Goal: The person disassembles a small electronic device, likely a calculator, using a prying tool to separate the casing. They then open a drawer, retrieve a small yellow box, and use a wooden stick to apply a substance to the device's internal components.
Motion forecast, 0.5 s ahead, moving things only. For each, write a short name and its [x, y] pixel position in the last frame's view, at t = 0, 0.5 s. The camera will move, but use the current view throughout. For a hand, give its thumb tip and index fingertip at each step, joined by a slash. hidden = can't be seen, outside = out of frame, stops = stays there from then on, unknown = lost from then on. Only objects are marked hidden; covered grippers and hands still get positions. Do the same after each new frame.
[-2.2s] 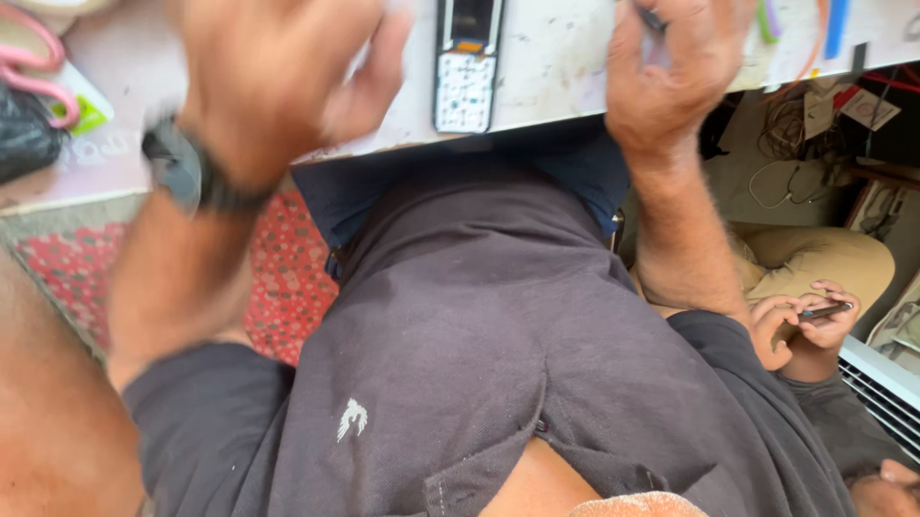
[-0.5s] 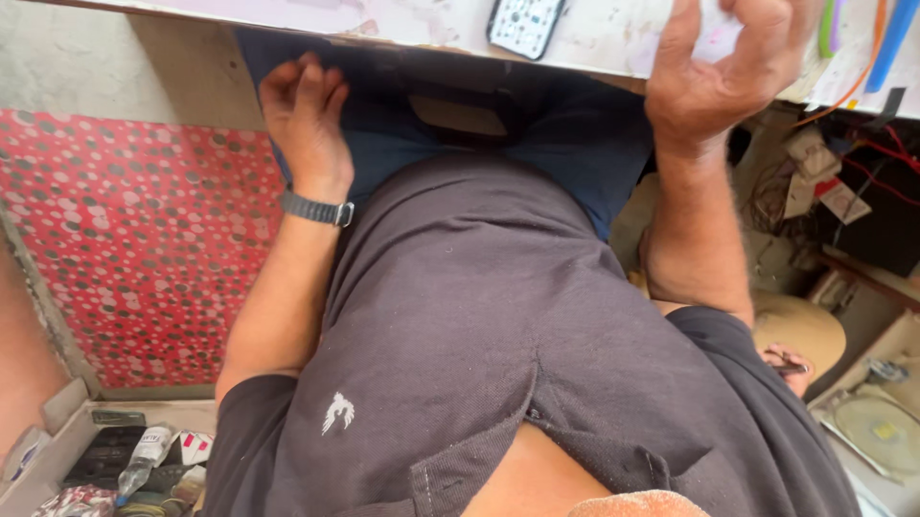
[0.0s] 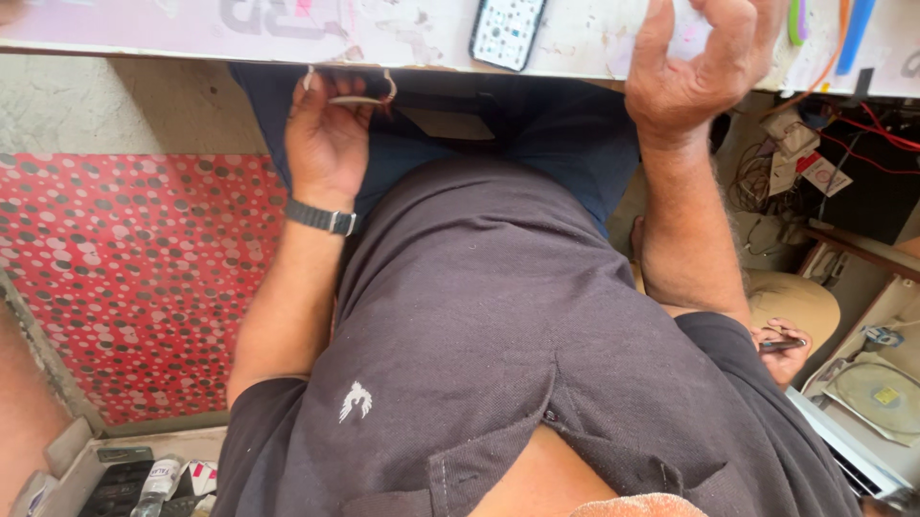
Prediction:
wooden drawer: [349, 78] [367, 148]
left hand: [309, 74]/[320, 78] [359, 175]/[377, 171]
right hand: outside/[687, 7] [670, 138]/[679, 138]

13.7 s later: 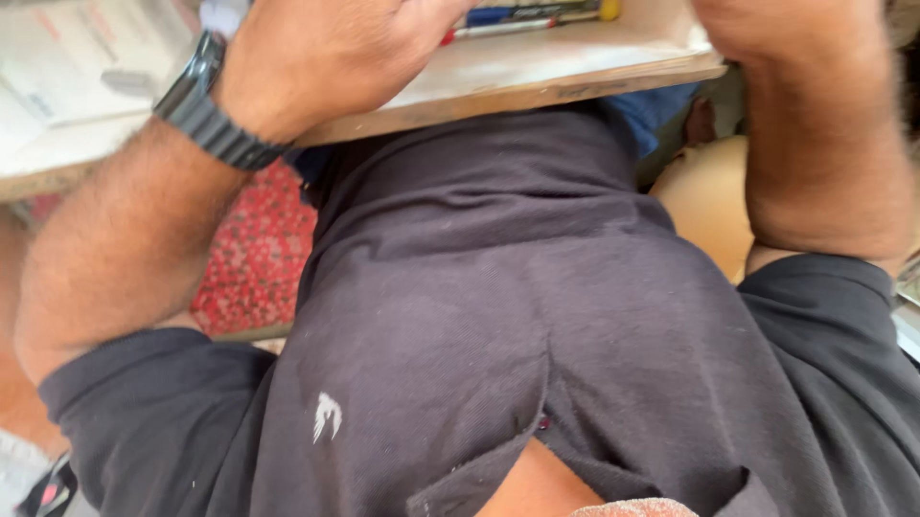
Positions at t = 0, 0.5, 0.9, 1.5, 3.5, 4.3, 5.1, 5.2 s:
small yellow matchbox: hidden [488, 38] [506, 6] outside hidden outside outside outside
right hand: [566, 13]/[570, 6] [499, 68]/outside [529, 36]/outside outside unknown

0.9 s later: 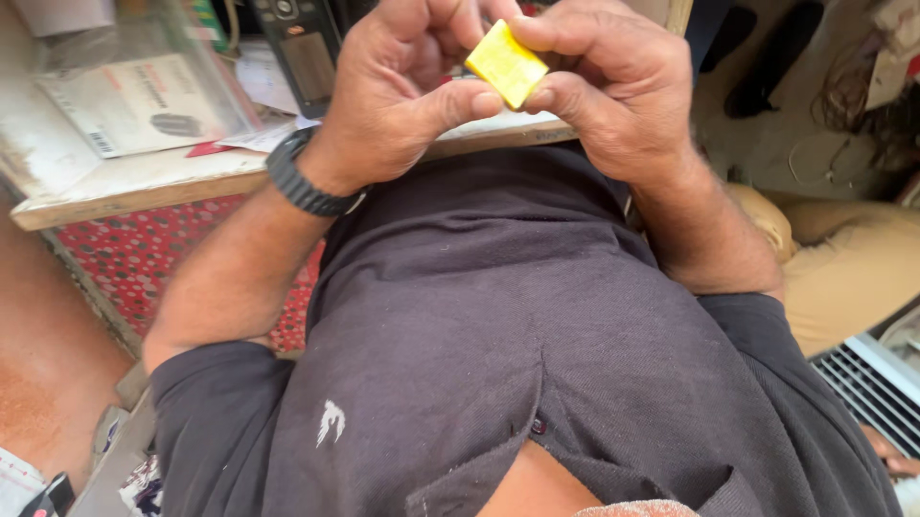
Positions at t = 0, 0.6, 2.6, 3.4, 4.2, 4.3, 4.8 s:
small yellow matchbox: [506, 63] outside hidden outside outside outside [423, 63]
left hand: [492, 104]/[472, 53] outside outside [361, 2]/outside outside outside [451, 95]/[399, 12]
right hand: [527, 87]/[532, 29] outside unknown

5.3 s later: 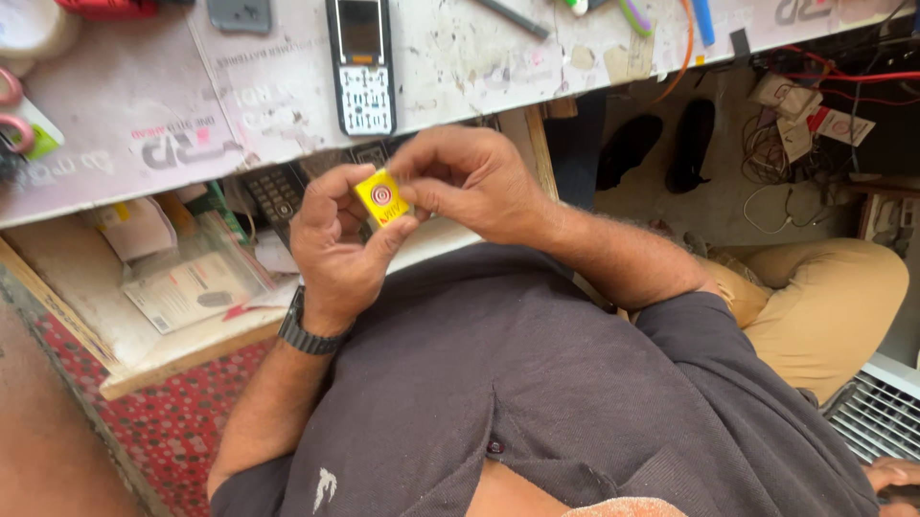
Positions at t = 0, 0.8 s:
left hand: [412, 218]/[367, 166] [404, 220]/[382, 187]
right hand: [407, 194]/[391, 172] [410, 206]/[416, 205]

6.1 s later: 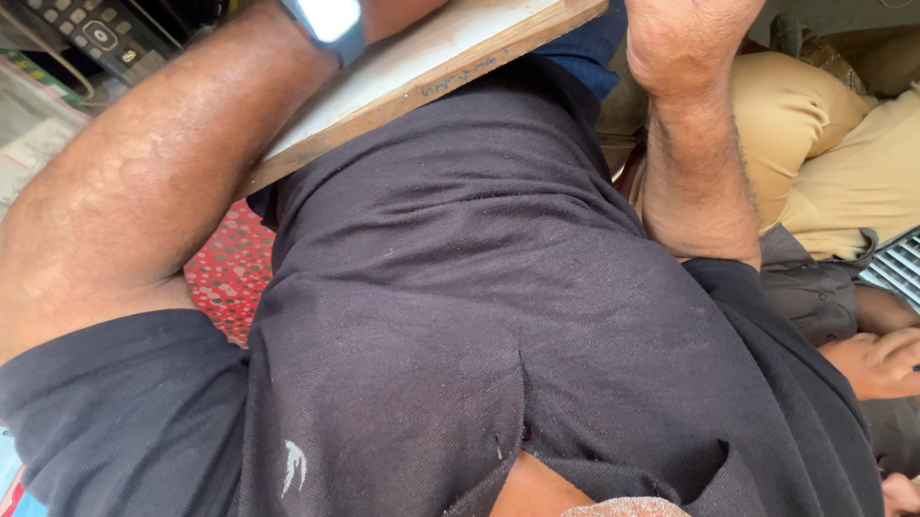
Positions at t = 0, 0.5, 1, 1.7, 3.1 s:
wooden matchstick: hidden hidden hidden outside [350, 6]

